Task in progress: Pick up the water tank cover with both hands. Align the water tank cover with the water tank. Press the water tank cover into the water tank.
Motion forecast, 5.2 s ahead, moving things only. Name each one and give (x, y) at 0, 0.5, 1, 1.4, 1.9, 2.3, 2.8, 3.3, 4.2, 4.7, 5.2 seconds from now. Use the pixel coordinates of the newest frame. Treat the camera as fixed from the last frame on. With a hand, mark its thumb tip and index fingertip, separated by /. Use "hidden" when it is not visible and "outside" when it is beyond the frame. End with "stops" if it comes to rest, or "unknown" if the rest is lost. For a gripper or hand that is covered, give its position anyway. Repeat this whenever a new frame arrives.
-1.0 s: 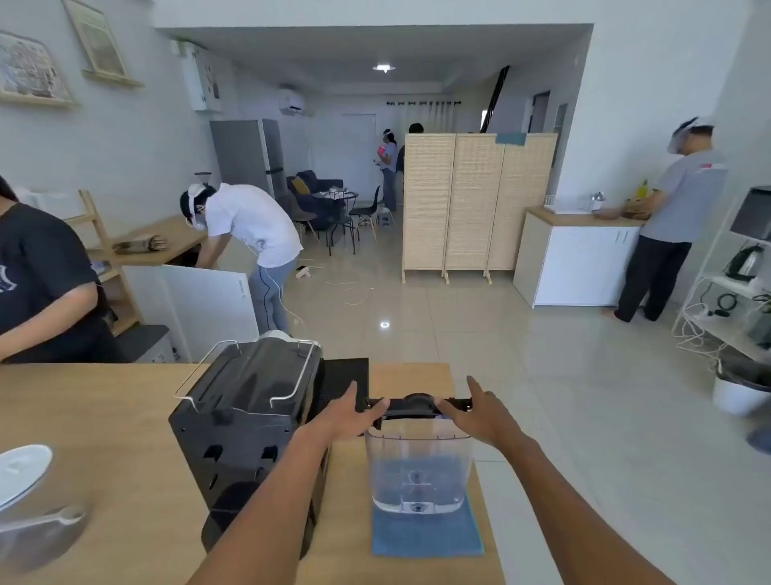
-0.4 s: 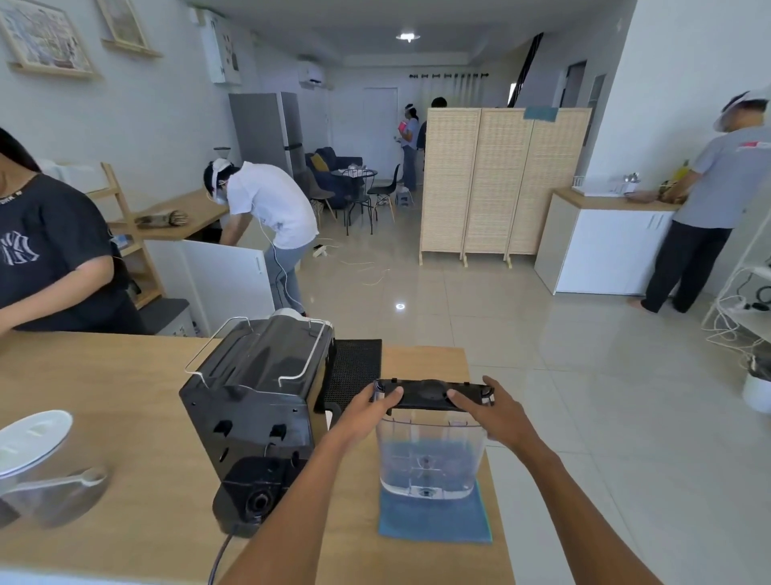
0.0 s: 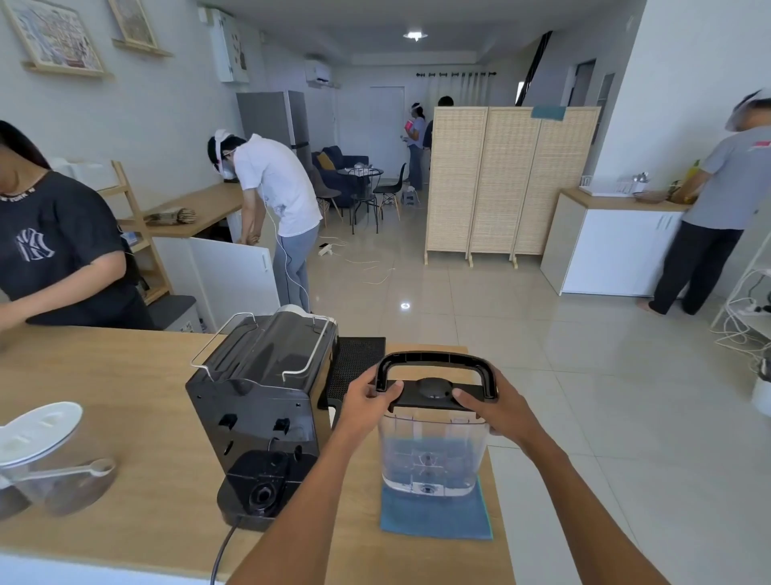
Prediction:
black water tank cover: (435, 388) (434, 388) (434, 406) (432, 403) (432, 400) (433, 400) (436, 403) (429, 412) (227, 415) (214, 400) (223, 397)
clear plastic water tank: (432, 452) (432, 452) (432, 452) (432, 452) (432, 452) (432, 452) (433, 459) (424, 470) (188, 478) (167, 458) (180, 448)
left hand: (401, 383)/(399, 365) (402, 363)/(390, 353) (417, 385)/(396, 360) (417, 379)/(399, 360) (415, 379)/(404, 365) (421, 383)/(402, 363) (430, 443)/(408, 370) (420, 453)/(398, 377) (219, 460)/(197, 375) (195, 433)/(194, 363) (205, 431)/(201, 363)
right hand: (454, 390)/(470, 363) (478, 359)/(483, 355) (452, 380)/(477, 361) (447, 379)/(472, 361) (448, 375)/(466, 370) (448, 376)/(465, 367) (443, 439)/(463, 376) (436, 454)/(453, 389) (219, 458)/(282, 370) (200, 435)/(275, 362) (211, 428)/(282, 363)

